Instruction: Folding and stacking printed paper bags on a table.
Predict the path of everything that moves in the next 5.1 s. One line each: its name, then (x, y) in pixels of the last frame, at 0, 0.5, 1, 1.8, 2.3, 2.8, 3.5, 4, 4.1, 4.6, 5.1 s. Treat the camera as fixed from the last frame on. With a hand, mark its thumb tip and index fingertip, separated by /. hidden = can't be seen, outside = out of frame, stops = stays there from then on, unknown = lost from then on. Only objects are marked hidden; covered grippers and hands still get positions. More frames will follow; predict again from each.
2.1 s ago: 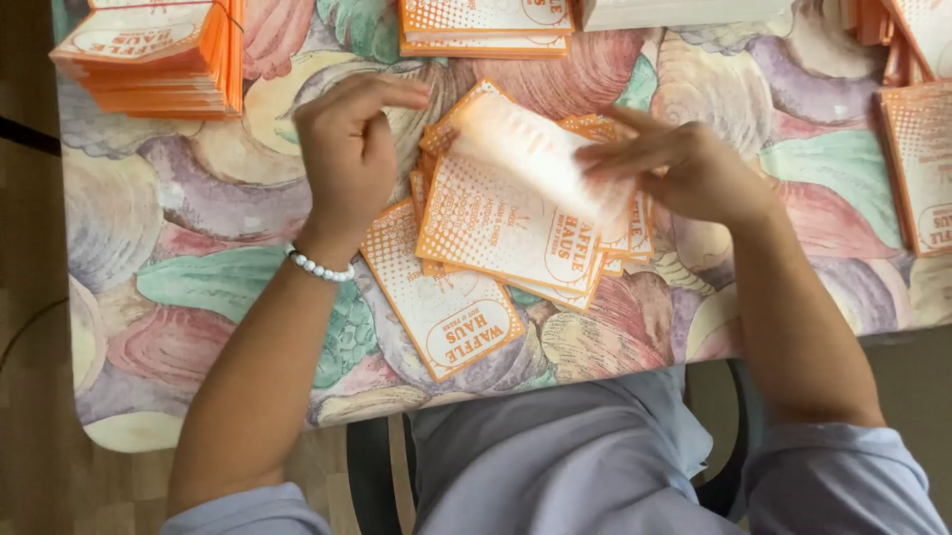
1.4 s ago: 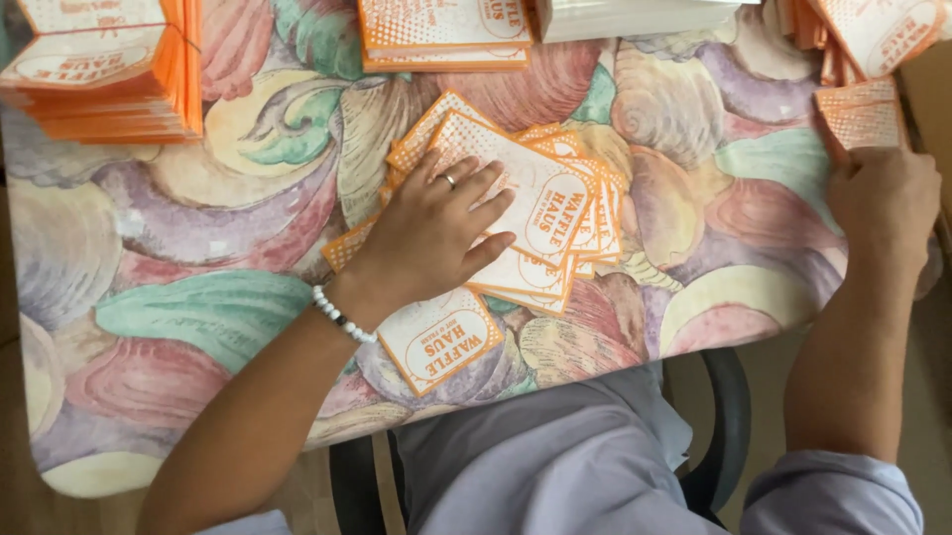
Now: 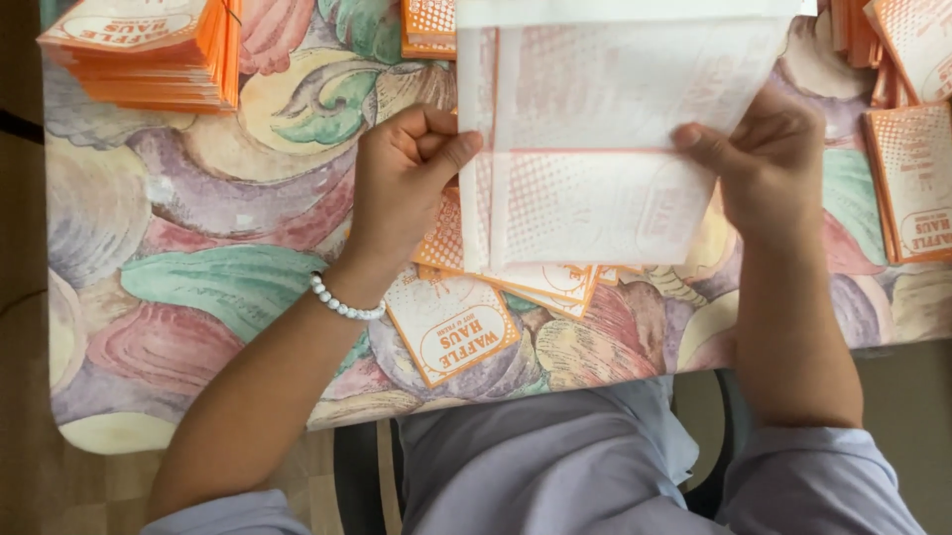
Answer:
orange and white printed paper bag: (602, 149) (529, 205) (529, 205) (529, 205) (529, 205) (496, 170) (476, 165) hidden hidden hidden hidden
orange and white printed paper bag: hidden (438, 74) (543, 149) (686, 148) (550, 315) (540, 272) (540, 289) stops
orange and white printed paper bag: hidden hidden hidden (528, 256) (470, 243) hidden hidden hidden hidden hidden hidden
orange and white printed paper bag: (915, 181) (915, 181) (915, 181) (915, 181) (915, 181) (911, 151) (607, 200) (563, 180) (572, 175) (590, 157) (604, 151)
left hand: (476, 132)/(462, 134) (308, 25)/(292, 39) (461, 120)/(441, 126) (417, 162)/(457, 183) (571, 309)/(601, 244) (542, 238)/(552, 199) (554, 237)/(566, 195) (487, 153)/(487, 114) (484, 157)/(481, 129) (485, 158)/(485, 143) (485, 150)/(486, 114)
right hand: (684, 131)/(698, 100) (714, 259)/(644, 77) (641, 124)/(670, 101) (729, 163)/(759, 101) (752, 196)/(803, 106) (910, 196)/(910, 214) (608, 226)/(637, 229) (624, 154)/(662, 107) (637, 147)/(665, 116) (651, 146)/(674, 103) (682, 142)/(684, 111)

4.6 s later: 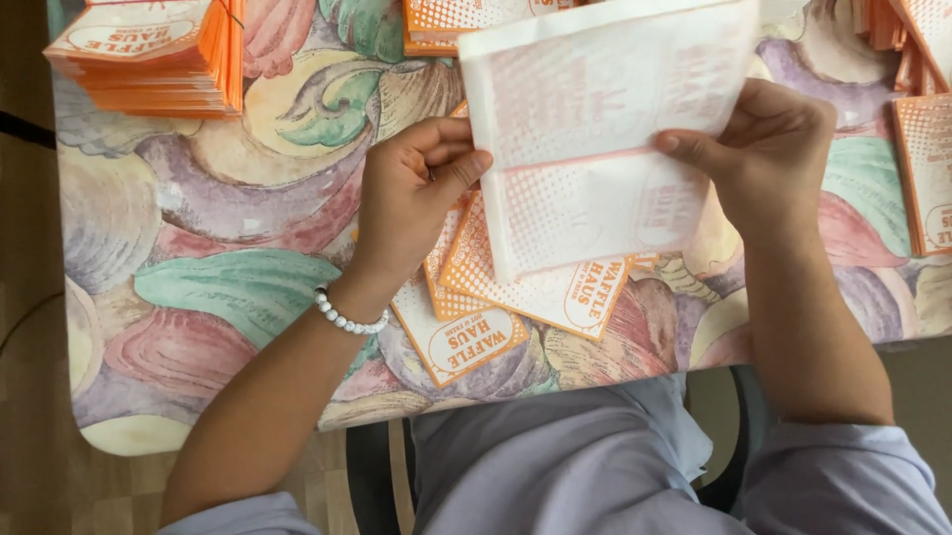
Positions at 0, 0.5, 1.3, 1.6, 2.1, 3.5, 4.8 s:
orange and white printed paper bag: (595, 156) (611, 150) (521, 285) (521, 285) hidden hidden hidden
orange and white printed paper bag: hidden hidden (536, 96) (558, 114) (538, 211) (574, 186) hidden
orange and white printed paper bag: hidden hidden hidden hidden hidden (603, 14) (643, 45)
left hand: (490, 157)/(489, 142) (489, 150)/(490, 113) (393, 89)/(377, 140) (414, 101)/(415, 124) (431, 164)/(471, 167) outside (439, 13)/(436, 18)
right hand: (660, 140)/(683, 95) (693, 134)/(695, 102) (630, 85)/(684, 46) (683, 82)/(715, 55) unknown

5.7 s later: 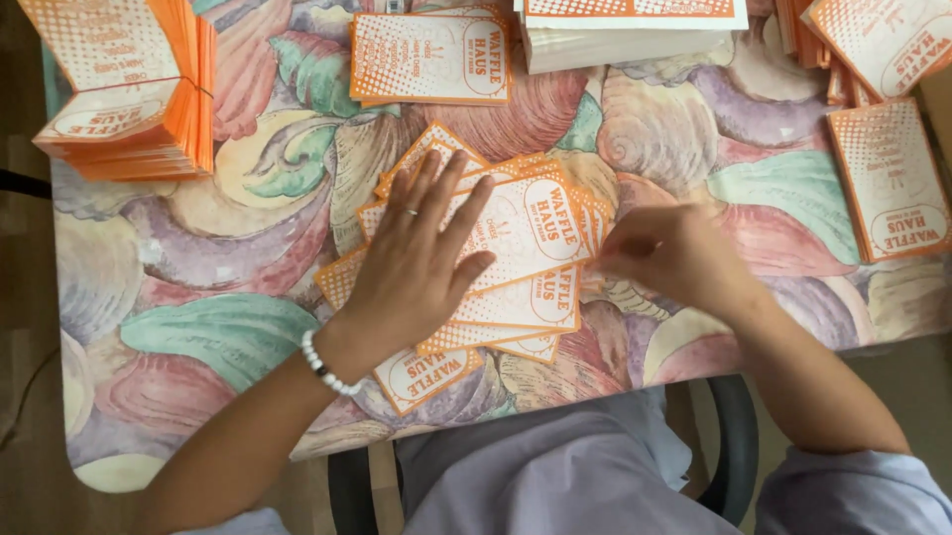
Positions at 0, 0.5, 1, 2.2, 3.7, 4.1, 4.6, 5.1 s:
orange and white printed paper bag: (498, 235) (491, 262) (503, 271) hidden hidden hidden hidden hidden
orange and white printed paper bag: (890, 178) (890, 178) (872, 166) (503, 200) (528, 330) stops
orange and white printed paper bag: hidden hidden hidden hidden (490, 191) (508, 245) hidden hidden
orange and white printed paper bag: hidden hidden hidden hidden (755, 173) (629, 162) (514, 261) (506, 261)
orange and white printed paper bag: hidden hidden hidden (873, 199) (873, 199) (873, 199) (851, 140) (875, 158)
left hand: (496, 265)/(488, 188) (510, 363)/(521, 268) (511, 364)/(532, 280) (435, 172)/(409, 196) (400, 182)/(397, 183) (402, 224)/(433, 232) (516, 278)/(528, 213) (506, 266)/(507, 225)
right hand: (593, 270)/(604, 261) (535, 374)/(529, 315) (838, 207)/(872, 209) (571, 161)/(607, 77) (830, 136)/(833, 104) (722, 171)/(691, 151) (798, 160)/(855, 112) (883, 167)/(922, 198)

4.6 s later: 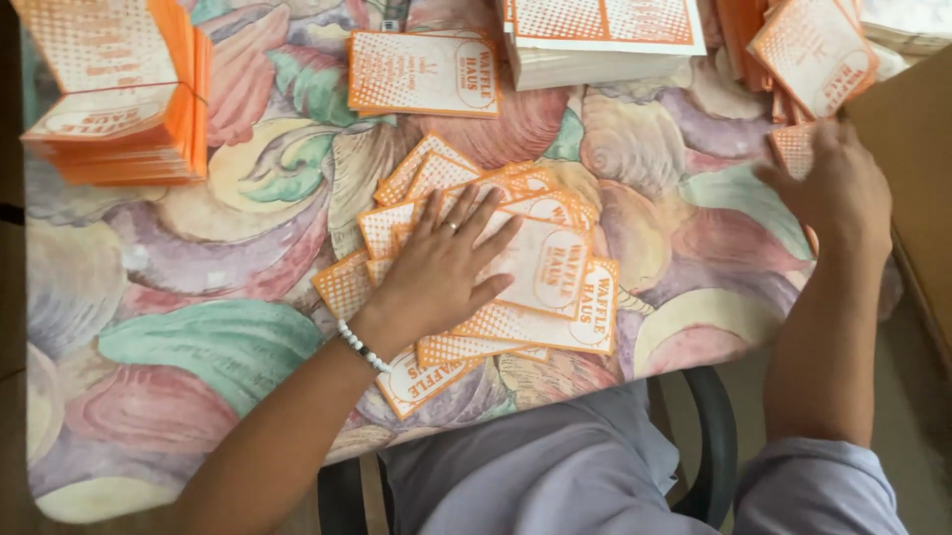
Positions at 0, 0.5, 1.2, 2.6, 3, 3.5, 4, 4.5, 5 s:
orange and white printed paper bag: (796, 152) (814, 170) (487, 250) (562, 275) (562, 275) (562, 275) (562, 275) (562, 275) hidden
orange and white printed paper bag: hidden hidden hidden (488, 191) (577, 195) (534, 156) (489, 213) (491, 227) (477, 248)
orange and white printed paper bag: hidden hidden hidden hidden (424, 210) (452, 248) (407, 240) hidden hidden
orange and white printed paper bag: hidden hidden (819, 195) (819, 195) (819, 195) (819, 195) (818, 159) (818, 163) (650, 193)
left hand: (512, 277)/(521, 216) (505, 264)/(504, 226) (457, 214)/(458, 216) (380, 168)/(376, 182) (394, 171)/(396, 172) (355, 204)/(394, 219) (506, 285)/(520, 237) (495, 256)/(495, 238) (509, 287)/(477, 186)
right hand: (753, 170)/(797, 128) (821, 177)/(855, 203) (524, 205)/(561, 145) (578, 196)/(594, 100) (657, 162)/(679, 152) (618, 191)/(603, 185) (783, 188)/(823, 193) (822, 193)/(837, 159) (751, 197)/(682, 160)

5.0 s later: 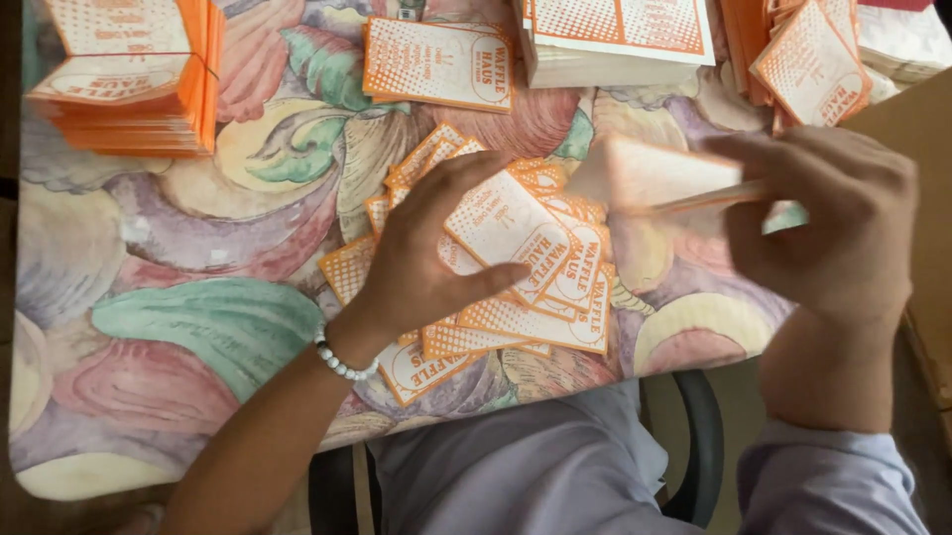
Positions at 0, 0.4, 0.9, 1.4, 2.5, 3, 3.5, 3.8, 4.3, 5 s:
orange and white printed paper bag: (669, 181) (540, 203) (539, 191) (517, 208) hidden hidden hidden hidden hidden hidden
orange and white printed paper bag: hidden hidden hidden hidden (522, 180) (534, 217) (546, 255) (546, 255) hidden hidden
orange and white printed paper bag: hidden hidden hidden (318, 95) (342, 106) (496, 181) (506, 214) (503, 226) (511, 220) hidden
orange and white printed paper bag: (811, 67) (811, 67) (811, 67) (811, 67) (811, 67) (811, 67) (812, 65) (818, 70) (681, 66) (510, 185)
left hand: (527, 267)/(503, 164) (464, 190)/(447, 215) (446, 179)/(452, 175) (195, 79)/(197, 82) (209, 71)/(206, 84) (383, 142)/(379, 132) (409, 188)/(440, 187) (410, 204)/(441, 214) (465, 143)/(457, 97) (438, 157)/(433, 152)
right hand: (765, 191)/(701, 151) (589, 171)/(646, 46) (606, 176)/(608, 152) (605, 255)/(565, 157) (599, 166)/(607, 155) (634, 150)/(621, 134) (785, 96)/(796, 79) (792, 86)/(780, 85) (722, 65)/(780, 20) (569, 165)/(621, 106)

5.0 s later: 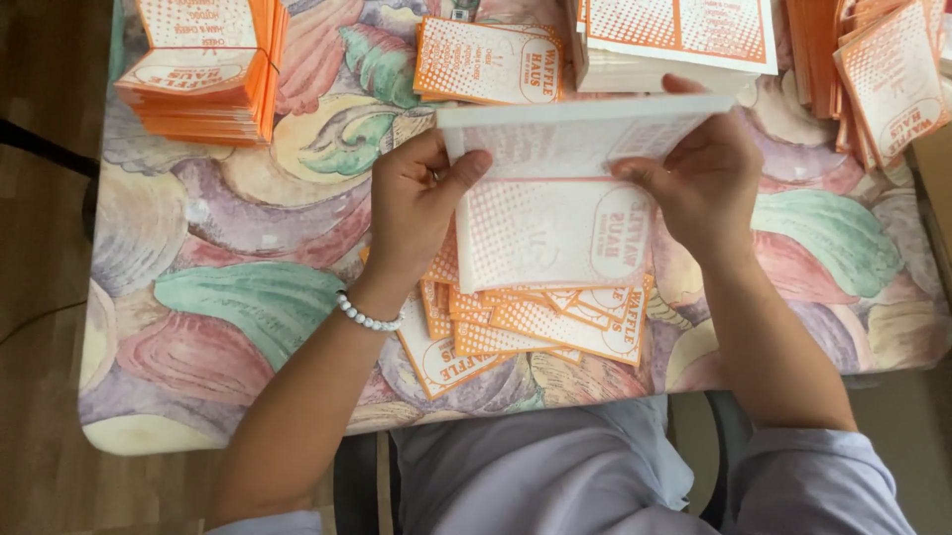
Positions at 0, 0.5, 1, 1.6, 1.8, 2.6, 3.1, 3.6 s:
orange and white printed paper bag: (558, 186) (575, 183) (517, 250) (527, 262) (527, 262) hidden hidden hidden
orange and white printed paper bag: hidden hidden (774, 172) (654, 194) (618, 180) (551, 209) (551, 209) hidden
orange and white printed paper bag: hidden hidden hidden (509, 154) (433, 94) (541, 270) stops
orange and white printed paper bag: (895, 82) (895, 82) (895, 82) (895, 82) (895, 82) (894, 88) (899, 87) (578, 180)
left hand: (487, 155)/(482, 150) (470, 149)/(464, 145) (444, 222)/(455, 184) (437, 142)/(440, 122) (327, 77)/(322, 65) (460, 204)/(491, 221) (481, 172)/(509, 176) (528, 222)/(530, 177)
right hand: (617, 169)/(677, 112) (650, 165)/(671, 153) (828, 140)/(862, 56) (772, 204)/(735, 129) (704, 177)/(695, 141) (823, 127)/(896, 85) (891, 114)/(876, 105) (618, 165)/(619, 194)

